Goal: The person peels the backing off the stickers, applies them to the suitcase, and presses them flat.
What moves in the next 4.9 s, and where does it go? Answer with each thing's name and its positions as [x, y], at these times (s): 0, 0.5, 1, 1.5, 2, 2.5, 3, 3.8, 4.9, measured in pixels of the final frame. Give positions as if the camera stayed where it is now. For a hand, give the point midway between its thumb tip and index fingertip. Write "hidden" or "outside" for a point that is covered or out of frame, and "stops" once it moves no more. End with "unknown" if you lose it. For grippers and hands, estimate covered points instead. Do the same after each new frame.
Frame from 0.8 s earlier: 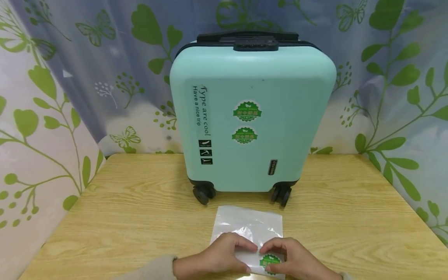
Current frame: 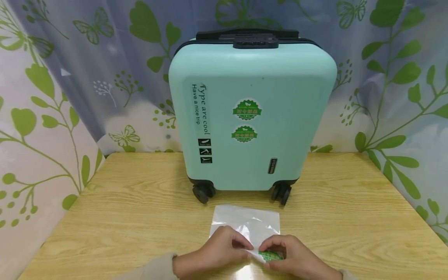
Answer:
round green sticker: [270, 256] [265, 241] [264, 238] [265, 237] [267, 240] [268, 241] [268, 239] [267, 235] [265, 236]
glossy white backing sheet: [245, 236] [241, 227] [238, 226] [239, 226] [239, 226] [239, 228] [240, 227] [241, 230] [240, 231]
left hand: [252, 247] [247, 235] [245, 232] [245, 232] [245, 234] [247, 235] [248, 236] [245, 237] [243, 240]
right hand: [260, 251] [255, 238] [254, 235] [255, 233] [254, 235] [255, 236] [256, 235] [261, 230] [262, 227]

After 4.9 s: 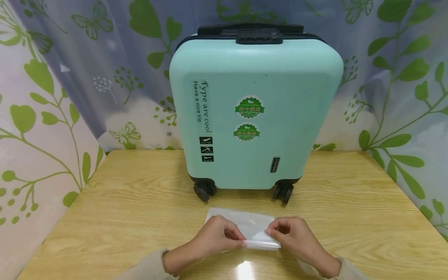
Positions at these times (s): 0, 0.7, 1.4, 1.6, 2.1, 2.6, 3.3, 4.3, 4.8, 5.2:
round green sticker: [267, 236] [266, 234] [268, 230] [268, 230] [267, 230] [268, 228] [266, 215] [261, 200] [256, 203] [253, 198]
glossy white backing sheet: [242, 230] [238, 233] [240, 235] [241, 234] [239, 234] [238, 239] stops
left hand: [245, 240] [246, 244] [244, 246] [244, 246] [244, 246] [244, 242] [241, 220] [249, 197] [246, 192] [246, 194]
right hand: [264, 226] [267, 221] [269, 216] [269, 216] [268, 215] [269, 214] [269, 202] [265, 192] [259, 197] [258, 200]

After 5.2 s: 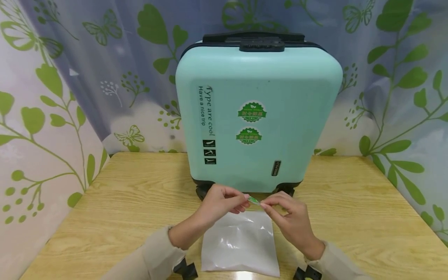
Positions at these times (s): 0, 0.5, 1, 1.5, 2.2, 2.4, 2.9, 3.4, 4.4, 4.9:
round green sticker: [255, 201] [254, 198] [251, 187] [251, 180] [249, 170] [249, 169] [248, 164] [247, 160] [247, 158] [246, 156]
left hand: [248, 197] [244, 194] [239, 186] [239, 181] [238, 171] [238, 170] [238, 166] [238, 161] [238, 159] [239, 158]
right hand: [259, 203] [259, 203] [265, 188] [261, 181] [259, 172] [258, 171] [257, 165] [255, 161] stops

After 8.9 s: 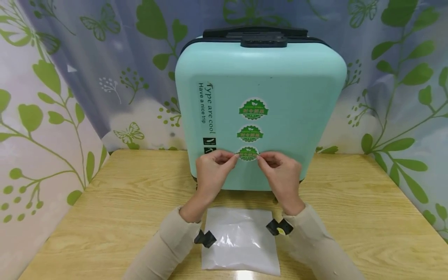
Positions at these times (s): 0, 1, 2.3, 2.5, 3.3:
left hand: [238, 155] [240, 151] [251, 147] [254, 148] [258, 156]
right hand: [256, 156] [256, 155] [257, 157] [257, 158] [265, 168]

